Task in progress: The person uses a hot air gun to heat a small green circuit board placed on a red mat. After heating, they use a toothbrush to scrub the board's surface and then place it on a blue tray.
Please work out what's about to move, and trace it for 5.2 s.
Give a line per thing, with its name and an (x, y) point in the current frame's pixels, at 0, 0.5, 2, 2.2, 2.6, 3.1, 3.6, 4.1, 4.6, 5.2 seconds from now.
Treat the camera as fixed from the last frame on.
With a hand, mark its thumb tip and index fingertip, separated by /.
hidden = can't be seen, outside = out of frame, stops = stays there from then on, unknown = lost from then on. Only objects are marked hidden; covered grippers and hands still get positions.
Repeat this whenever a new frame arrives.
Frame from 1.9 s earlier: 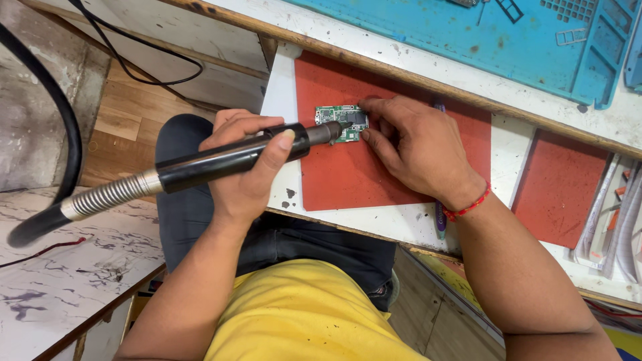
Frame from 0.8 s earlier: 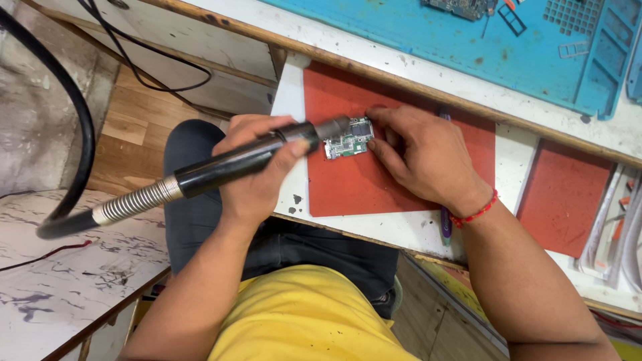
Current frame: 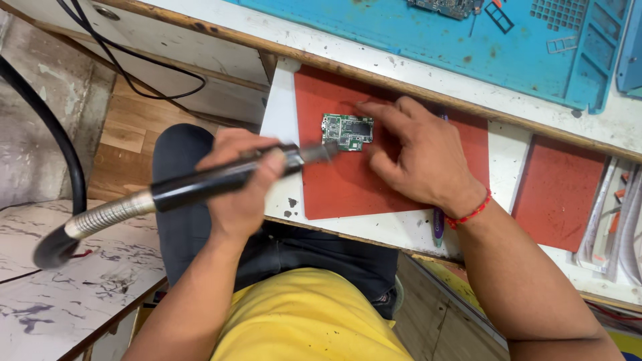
black hot air gun: (226, 178) (229, 185) (204, 175) (221, 183) (220, 179) (231, 184) (215, 175) (218, 178) (223, 176) (238, 193)
left hand: (276, 152)/(268, 141) (280, 162)/(273, 146) (262, 148)/(256, 140) (268, 153)/(261, 143) (267, 155)/(265, 146) (283, 159)/(274, 149) (265, 152)/(264, 143) (266, 155)/(265, 148) (278, 159)/(265, 140) (289, 168)/(275, 148)
right hand: (371, 149)/(361, 108) (363, 157)/(359, 118) (364, 154)/(356, 118) (365, 156)/(356, 120) (364, 154)/(357, 119) (365, 154)/(359, 120) (366, 154)/(359, 119) (374, 156)/(369, 119) (370, 154)/(367, 120) (370, 155)/(367, 114)

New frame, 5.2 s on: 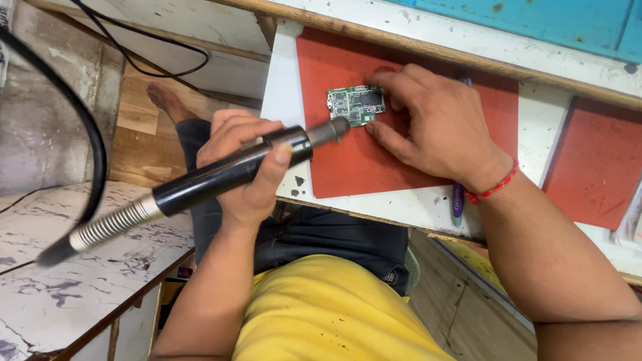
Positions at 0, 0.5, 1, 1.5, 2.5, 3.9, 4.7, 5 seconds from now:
black hot air gun: (233, 171) (231, 168) (231, 163) (234, 161) (277, 185) outside outside outside
small green circuit board: (355, 104) (356, 104) (350, 116) (348, 116) (347, 116) (347, 116) (342, 107) (348, 116)
purple toothbrush: (457, 199) (457, 199) (457, 199) (457, 199) (457, 199) (457, 199) (428, 132) (396, 120)
left hand: (284, 143)/(271, 123) (282, 141)/(272, 123) (289, 138)/(271, 120) (292, 138)/(277, 120) (336, 181)/(315, 144) outside (364, 132)/(339, 88) (364, 138)/(332, 97)
right hand: (376, 127)/(371, 80) (383, 118)/(377, 77) (373, 123)/(367, 94) (371, 124)/(369, 96) (341, 180)/(335, 112) (404, 119)/(415, 99) (434, 148)/(428, 122) (421, 146)/(404, 116)

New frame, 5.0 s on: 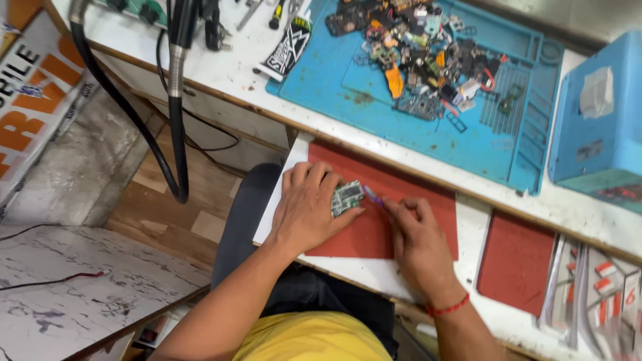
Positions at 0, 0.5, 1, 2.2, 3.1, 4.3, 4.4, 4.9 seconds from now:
purple toothbrush: (381, 204) (357, 200) (363, 202) (363, 214) (349, 199) (345, 212) (353, 204) (349, 200)
left hand: (358, 213)/(339, 182) (349, 206)/(348, 191) (347, 194)/(341, 176) (340, 216)/(335, 176) (339, 216)/(331, 174) (335, 225)/(321, 179) (335, 227)/(321, 184) (332, 224)/(319, 179)
right hand: (397, 224)/(386, 202) (372, 218)/(364, 197) (377, 230)/(369, 200) (371, 228)/(364, 208) (373, 226)/(358, 196) (378, 237)/(351, 207) (381, 230)/(355, 200) (375, 232)/(344, 203)

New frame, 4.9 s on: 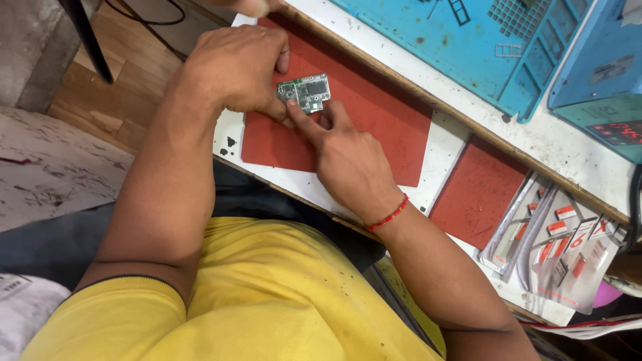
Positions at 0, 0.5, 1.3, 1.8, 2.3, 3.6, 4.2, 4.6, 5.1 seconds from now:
small green circuit board: (303, 93) (302, 93) (297, 76) (299, 67) (296, 74) (299, 70) (297, 73) (305, 72) (309, 63)
purple toothbrush: (302, 96) (298, 90) (318, 76) (320, 65) (311, 73) (293, 80) (448, 76) (323, 88) (318, 77)
left hand: (284, 127)/(272, 68) (285, 124)/(271, 66) (284, 98)/(276, 61) (285, 94)/(274, 56) (283, 99)/(275, 62) (280, 94)/(276, 44) (282, 99)/(278, 40) (290, 98)/(282, 61) (288, 93)/(277, 53)
right hand: (332, 140)/(297, 100) (338, 136)/(305, 92) (339, 139)/(321, 89) (331, 139)/(314, 85) (336, 131)/(316, 77) (325, 139)/(303, 86) (417, 59)/outside (328, 119)/(327, 84) (340, 136)/(325, 81)

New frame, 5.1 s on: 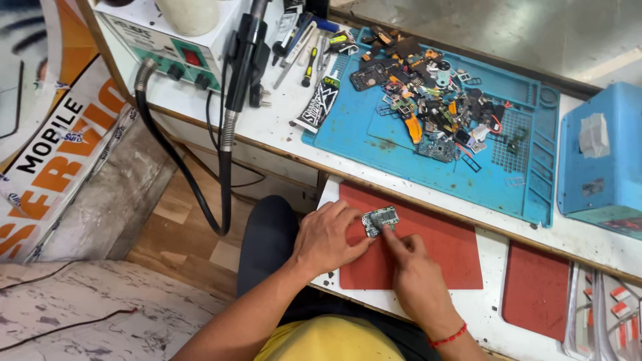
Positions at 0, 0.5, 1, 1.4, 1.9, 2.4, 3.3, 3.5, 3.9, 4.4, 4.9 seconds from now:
small green circuit board: (380, 221) (368, 227) (371, 223) (368, 229) (369, 226) (367, 227) (365, 223) (366, 220) (373, 215) (384, 194) (436, 170)
purple toothbrush: (381, 225) (364, 236) (367, 234) (375, 221) (364, 234) (364, 232) (435, 132) (430, 129) (438, 120) (413, 257) (425, 247)
dark blue circuit board: (437, 147) (437, 147) (437, 147) (437, 147) (437, 147) (437, 147) (437, 147) (419, 139) (431, 132) (407, 261) (411, 254)
left hand: (368, 241)/(358, 217) (361, 242)/(355, 217) (360, 242)/(352, 212) (359, 248)/(351, 222) (357, 242)/(352, 221) (360, 242)/(353, 218) (359, 234)/(351, 210) (360, 230)/(352, 205) (364, 227)/(356, 200) (385, 219)/(371, 203) (438, 191)/(426, 175)
right hand: (405, 263)/(387, 227) (393, 277)/(371, 240) (396, 272)/(373, 236) (397, 258)/(384, 224) (390, 267)/(368, 235) (392, 264)/(370, 234) (432, 153)/(436, 127) (427, 146)/(430, 120) (436, 141)/(445, 120) (421, 279)/(417, 254) (415, 269)/(425, 255)

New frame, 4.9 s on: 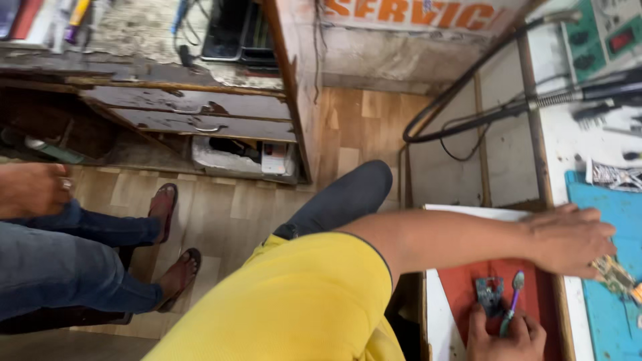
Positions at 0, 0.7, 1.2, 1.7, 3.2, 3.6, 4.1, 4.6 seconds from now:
small green circuit board: (612, 275) (607, 217) (607, 217) (607, 217) (607, 217) (607, 217) (607, 217) hidden
purple toothbrush: (513, 303) (521, 306) (493, 279) (498, 277) (489, 281) (503, 283) (483, 278) (488, 282)
dark blue circuit board: (490, 295) (503, 292) (491, 270) (499, 272) (494, 276) (486, 272) (493, 279) (492, 279)
left hand: (594, 281)/(598, 258) (478, 283)/(509, 273) (476, 272)/(501, 251) (478, 269)/(496, 250) (469, 270)/(499, 258) (467, 272)/(485, 249) (469, 279)/(489, 259) (471, 278)/(492, 262)
right hand: (480, 305)/(502, 308) (498, 312)/(524, 308) (475, 313)/(493, 286) (483, 310)/(505, 282) (485, 330)/(499, 292) (483, 327)/(502, 292) (478, 324)/(492, 287) (481, 329)/(496, 292)

